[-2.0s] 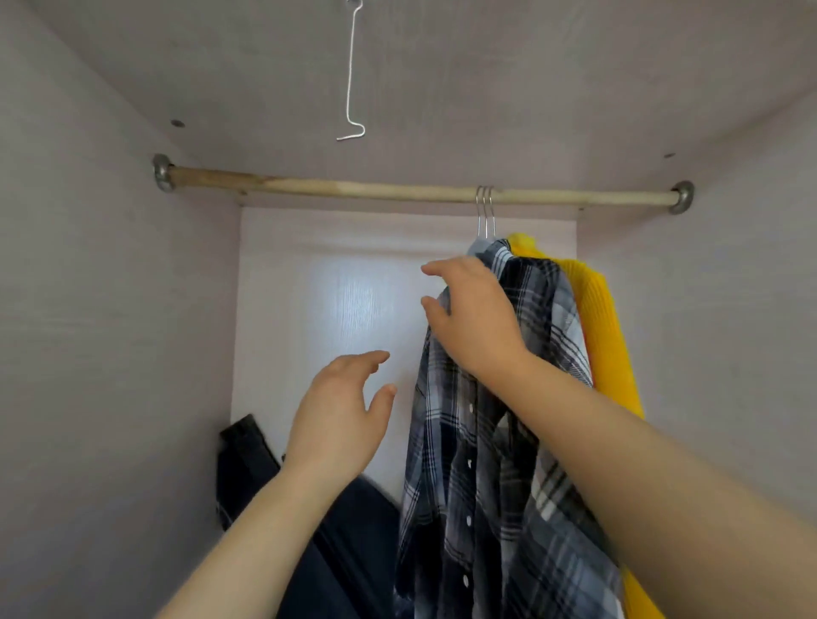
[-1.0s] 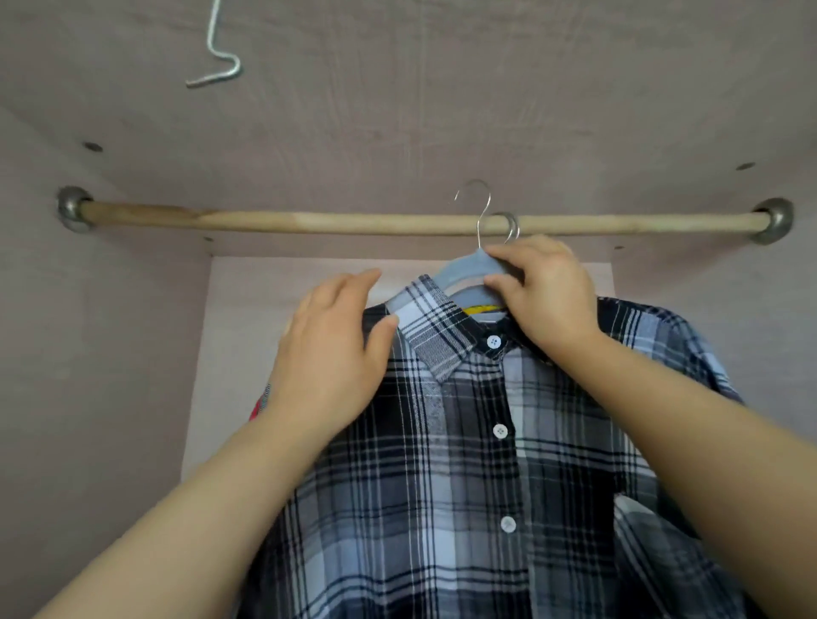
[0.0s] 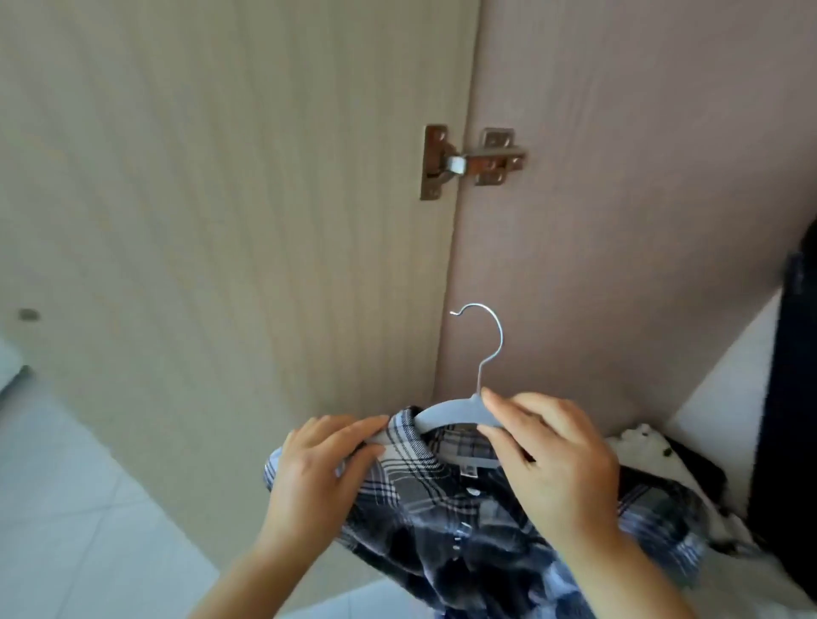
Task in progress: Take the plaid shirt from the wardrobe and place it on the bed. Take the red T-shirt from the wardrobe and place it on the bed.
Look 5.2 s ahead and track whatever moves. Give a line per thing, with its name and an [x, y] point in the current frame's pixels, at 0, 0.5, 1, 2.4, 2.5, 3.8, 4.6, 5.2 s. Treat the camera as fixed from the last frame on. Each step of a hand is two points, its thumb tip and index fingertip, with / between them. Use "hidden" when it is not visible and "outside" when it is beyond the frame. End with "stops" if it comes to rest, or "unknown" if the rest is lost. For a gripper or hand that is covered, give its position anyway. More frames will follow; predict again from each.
black and grey plaid shirt on hanger: [479, 536] outside outside outside outside outside outside hidden
left hand: [380, 443]/[384, 416] outside outside unknown
right hand: [491, 412]/[489, 386] [42, 494]/[39, 463] outside outside outside outside outside outside

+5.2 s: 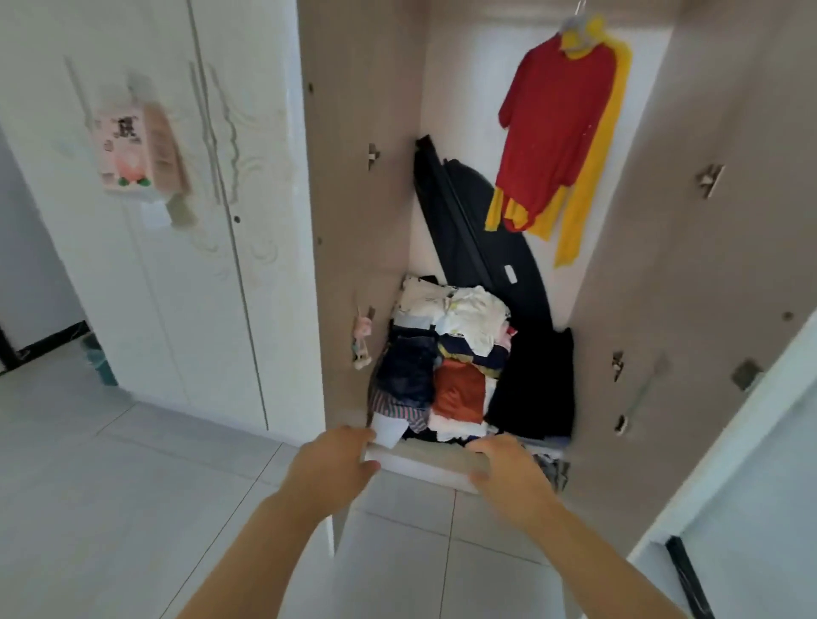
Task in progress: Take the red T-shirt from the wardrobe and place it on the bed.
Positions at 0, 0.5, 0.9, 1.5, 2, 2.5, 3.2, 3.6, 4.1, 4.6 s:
red T-shirt on hanger: [551, 128] [551, 128] [551, 128] [551, 128] [565, 117] [554, 102] [466, 208] [433, 261] [409, 331] [347, 493]
left hand: [378, 448]/[376, 418] [477, 240]/[480, 219] [519, 157]/[520, 133] [522, 93]/[524, 72] [534, 72]/[536, 51] [532, 34]/[532, 11] [443, 172]/[439, 164] [409, 235]/[401, 226] [383, 313]/[366, 307] [292, 523]/[258, 527]
right hand: [470, 468]/[463, 441] [522, 263]/[523, 248] [542, 170]/[541, 154] [549, 91]/[551, 73] [580, 32]/[585, 13] [582, 17]/[584, 0] [470, 161]/[464, 153] [426, 216]/[416, 211] [379, 292]/[367, 285] [267, 465]/[244, 449]

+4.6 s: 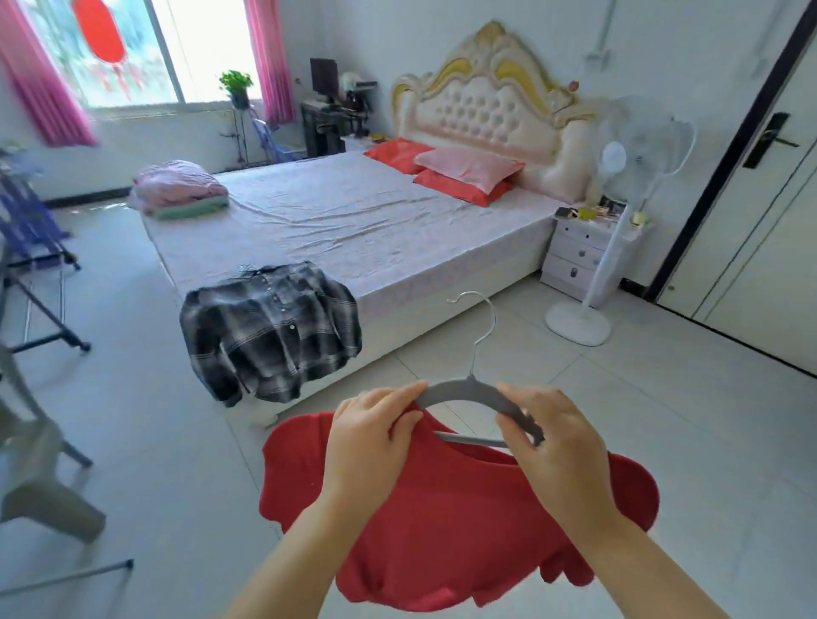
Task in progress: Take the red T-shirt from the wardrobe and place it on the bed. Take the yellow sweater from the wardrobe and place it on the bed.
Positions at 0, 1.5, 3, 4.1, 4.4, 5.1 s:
red T-shirt on hanger: [453, 517] [377, 234] [369, 247] [369, 247] hidden hidden
left hand: [415, 408]/[421, 381] [355, 202]/[356, 194] [345, 231]/[337, 229] [425, 210]/[433, 208] [453, 237]/[468, 237] [414, 393]/[444, 414]
right hand: [498, 425]/[502, 389] [382, 197]/[377, 188] [365, 231]/[362, 227] [456, 228]/[466, 223] [467, 264]/[486, 263] [351, 442]/[367, 474]

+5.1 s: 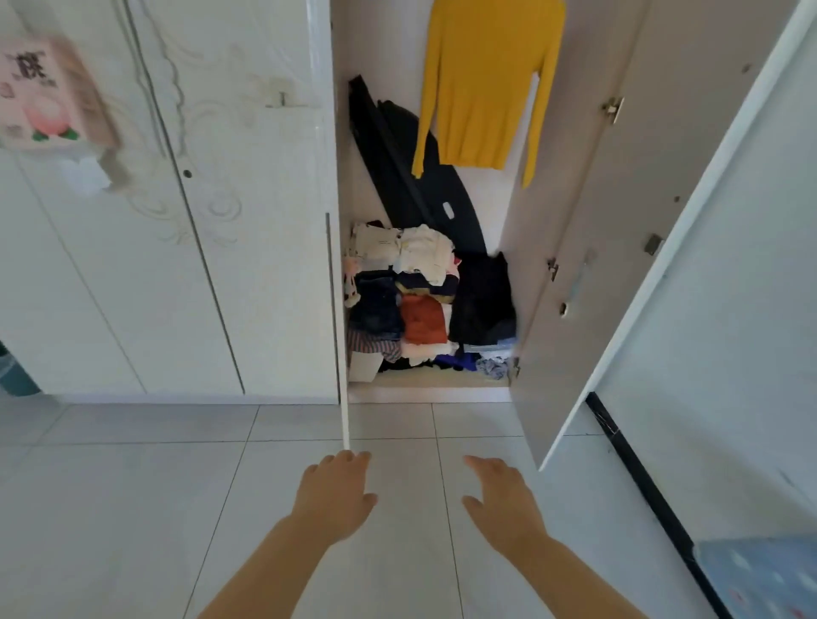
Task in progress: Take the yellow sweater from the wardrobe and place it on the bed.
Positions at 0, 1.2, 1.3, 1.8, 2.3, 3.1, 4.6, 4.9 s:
yellow sweater on hanger: [488, 70] [488, 70] [488, 70] [488, 70] [491, 56] [464, 44] [421, 295] [426, 358]
left hand: [380, 483]/[373, 444] [498, 167]/[491, 152] [499, 152]/[492, 136] [489, 78]/[485, 59] [487, 10]/outside outside [422, 294]/[408, 294] [436, 374]/[416, 384]
right hand: [465, 486]/[465, 447] [512, 172]/[514, 154] [512, 158]/[513, 141] [501, 80]/[504, 60] outside outside [400, 271]/[385, 264] [396, 331]/[376, 331]

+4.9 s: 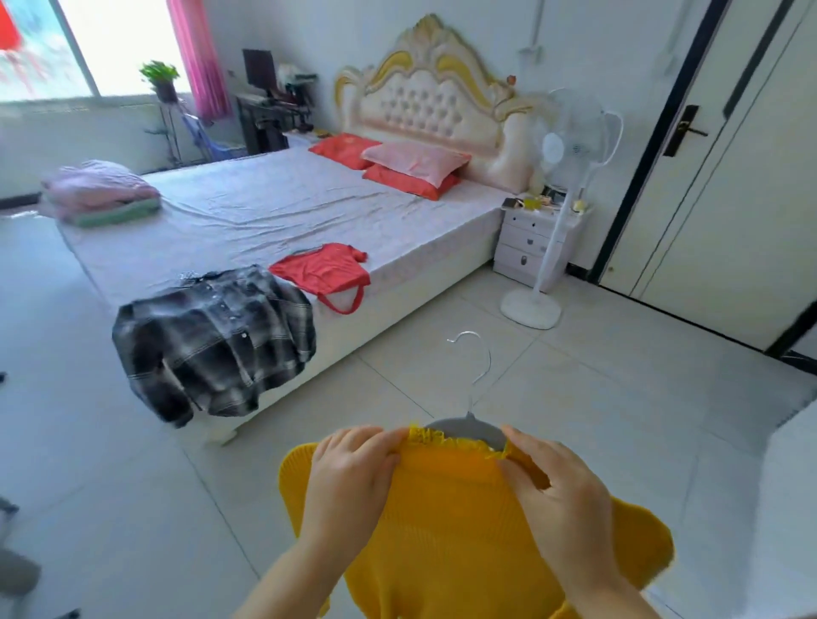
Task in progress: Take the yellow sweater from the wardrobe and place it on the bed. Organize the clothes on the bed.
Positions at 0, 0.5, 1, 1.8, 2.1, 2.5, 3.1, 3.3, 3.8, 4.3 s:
yellow sweater on hanger: [453, 536] [391, 375] [373, 306] [394, 243] [414, 229] [413, 223] [398, 238] [389, 250] [391, 272] [391, 272]
left hand: [392, 450]/[405, 433] [338, 316]/[344, 301] [328, 250]/[330, 239] [365, 186]/[366, 181] [388, 177]/[388, 173] [388, 176]/[389, 172] [365, 184]/[366, 182] [358, 195]/[358, 194] [362, 216]/[353, 215] [362, 194]/[351, 193]
right hand: [497, 472]/[501, 431] [404, 306]/[402, 274] [374, 237]/[368, 215] [396, 177]/[393, 167] [415, 169]/[411, 160] [412, 168]/[408, 162] [384, 177]/[380, 173] [376, 189]/[372, 185] [381, 215]/[377, 215] [379, 195]/[373, 195]

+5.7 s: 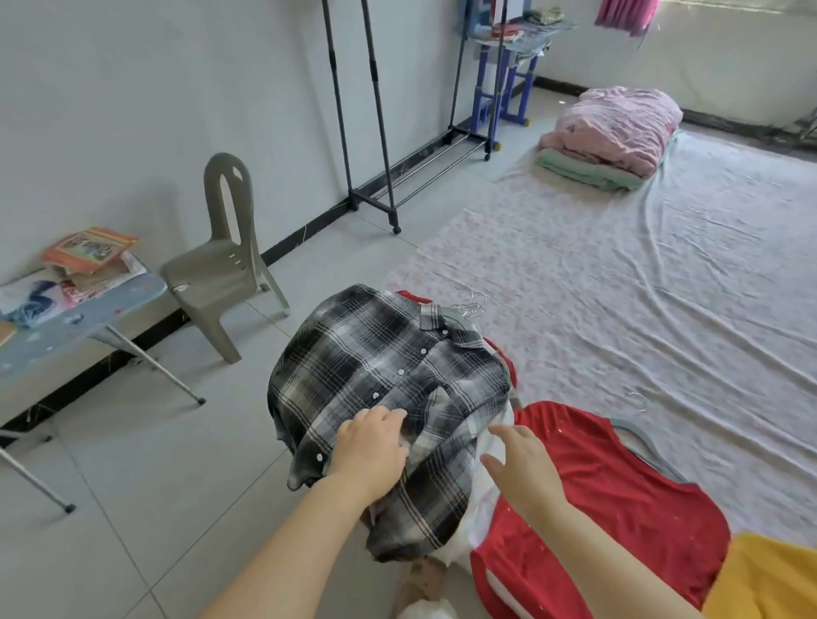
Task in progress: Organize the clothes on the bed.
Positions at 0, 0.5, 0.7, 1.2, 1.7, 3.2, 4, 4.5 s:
black and grey plaid shirt on hanger: [383, 389] [383, 389] [383, 389] [395, 393] [391, 365] outside hidden hidden
left hand: [411, 436]/[406, 399] [412, 335]/[411, 315] [418, 329]/[420, 313] [413, 317]/[417, 303] [421, 287]/[429, 267] unknown
right hand: [483, 452]/[489, 422] [462, 343]/[467, 330] [470, 327]/[475, 324] [464, 325]/[465, 324] [457, 311]/[461, 293] unknown

